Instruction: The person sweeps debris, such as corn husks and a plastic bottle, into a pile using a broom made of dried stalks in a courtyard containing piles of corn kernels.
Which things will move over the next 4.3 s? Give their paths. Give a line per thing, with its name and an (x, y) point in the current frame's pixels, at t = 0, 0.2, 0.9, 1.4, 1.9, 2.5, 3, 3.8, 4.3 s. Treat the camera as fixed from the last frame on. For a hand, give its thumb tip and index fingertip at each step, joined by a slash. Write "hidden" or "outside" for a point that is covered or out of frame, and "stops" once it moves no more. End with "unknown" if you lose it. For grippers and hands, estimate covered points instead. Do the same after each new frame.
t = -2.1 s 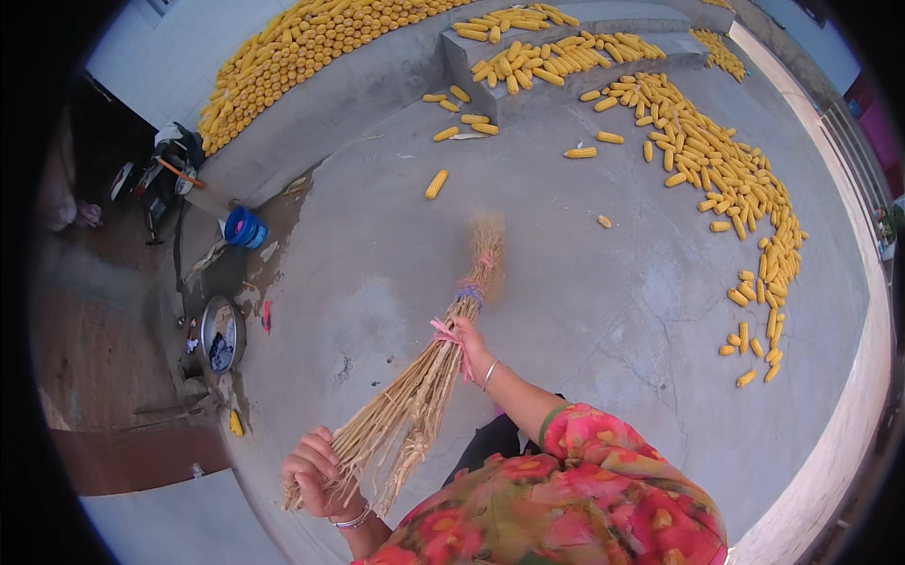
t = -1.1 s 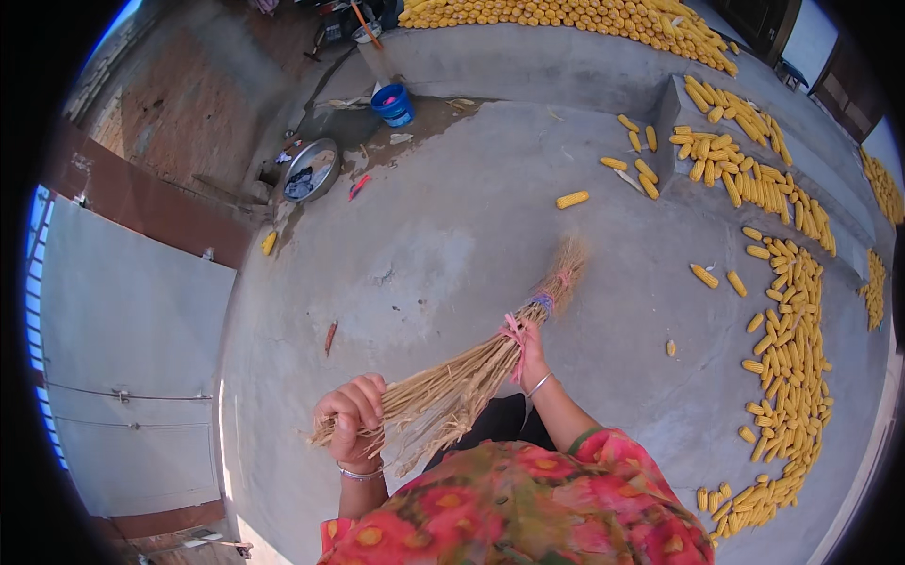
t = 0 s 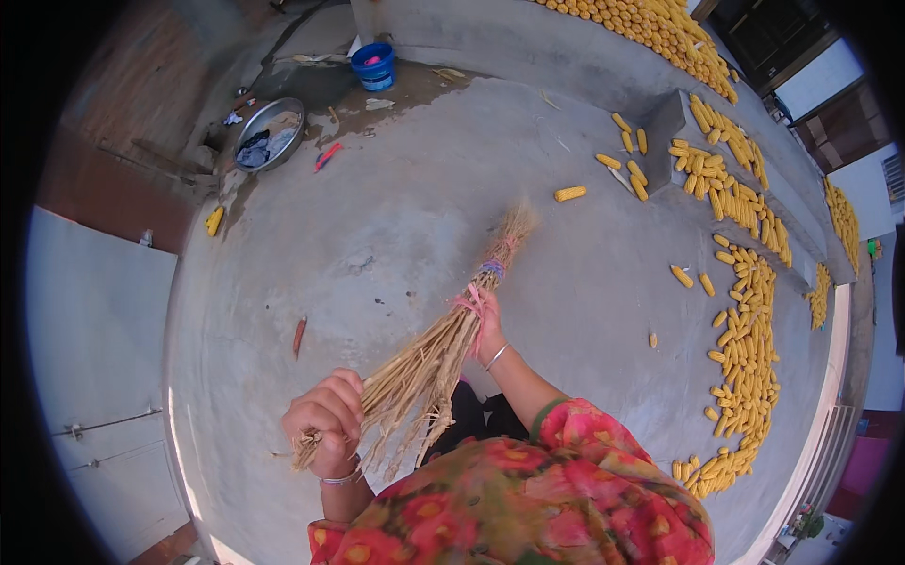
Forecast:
dried-stalk broom: (441, 339) (466, 331) (498, 275) (649, 400) (676, 329) (628, 215) (566, 196) (454, 290) (356, 233)
left hand: (340, 443)/(342, 437) (347, 410)/(353, 410) (496, 409)/(501, 412) (788, 434)/(771, 451) (797, 325)/(787, 342) (760, 186)/(757, 207) (677, 162)/(680, 183) (572, 222)/(578, 248) (306, 263)/(313, 282)
right hand: (482, 288)/(464, 297) (513, 286)/(499, 293) (481, 241)/(472, 261) (572, 387)/(583, 400) (603, 340)/(609, 353) (542, 238)/(551, 256) (509, 220)/(504, 232) (406, 317)/(418, 330) (361, 208)/(362, 222)

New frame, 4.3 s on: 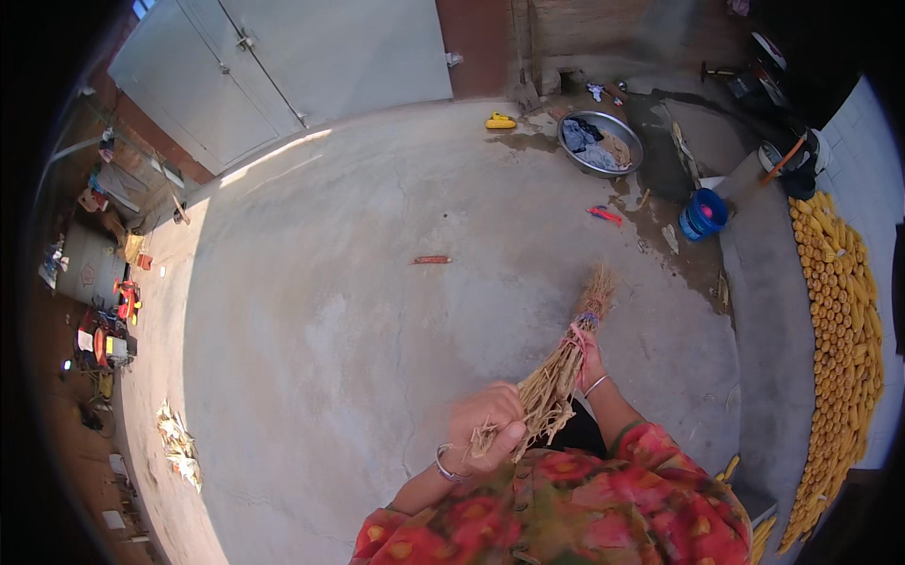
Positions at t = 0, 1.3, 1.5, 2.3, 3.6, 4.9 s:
dried-stalk broom: (556, 373) (483, 149) (479, 144) (613, 161) (707, 136) (768, 167)
left hand: (521, 426)/(506, 435) (409, 89)/(404, 105) (388, 90)/(386, 105) (580, 71)/(569, 82) (705, 54)/(699, 59) (785, 97)/(778, 103)
right hand: (578, 328)/(564, 332) (510, 170)/(496, 176) (511, 166)/(495, 169) (626, 201)/(615, 197) (705, 195)/(696, 181) (753, 217)/(750, 204)

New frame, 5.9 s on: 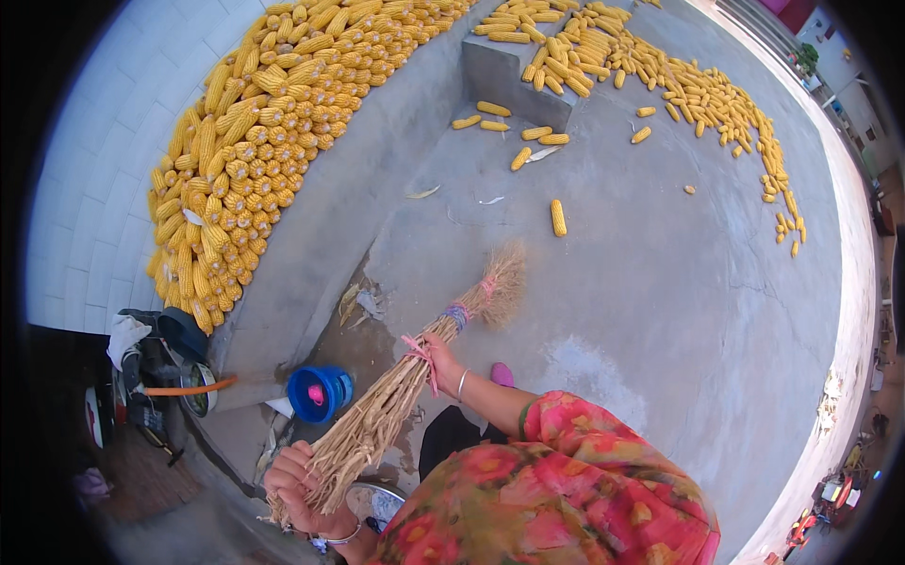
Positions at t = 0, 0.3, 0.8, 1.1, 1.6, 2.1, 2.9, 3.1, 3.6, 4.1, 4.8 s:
dried-stalk broom: (403, 379) (410, 342) (532, 244) (596, 223) (593, 132) (548, 121) (488, 239) (450, 277) (452, 244) (359, 322) (410, 407)
broad white corn husk: (542, 154) (542, 154) (542, 154) (542, 154) (542, 154) (542, 154) (469, 100) (414, 126) (322, 192) stops
left hand: (281, 489)/(303, 493) (235, 470)/(267, 478) (399, 194)/(406, 215) (547, 122)/(539, 137) (555, 44)/(549, 60) (470, 71)/(485, 88) (399, 311)/(427, 319) (344, 431)/(378, 427) (393, 297)/(405, 303) (291, 432)/(328, 426) (395, 524)/(420, 503)
right hand: (423, 333)/(411, 347) (431, 296)/(415, 313) (588, 250)/(568, 252) (641, 267)/(630, 261) (608, 171)/(597, 172) (561, 136)/(550, 144) (500, 216)/(501, 223) (453, 260)/(454, 268) (459, 196)/(452, 210) (366, 299)/(370, 316) (379, 355)/(385, 369)

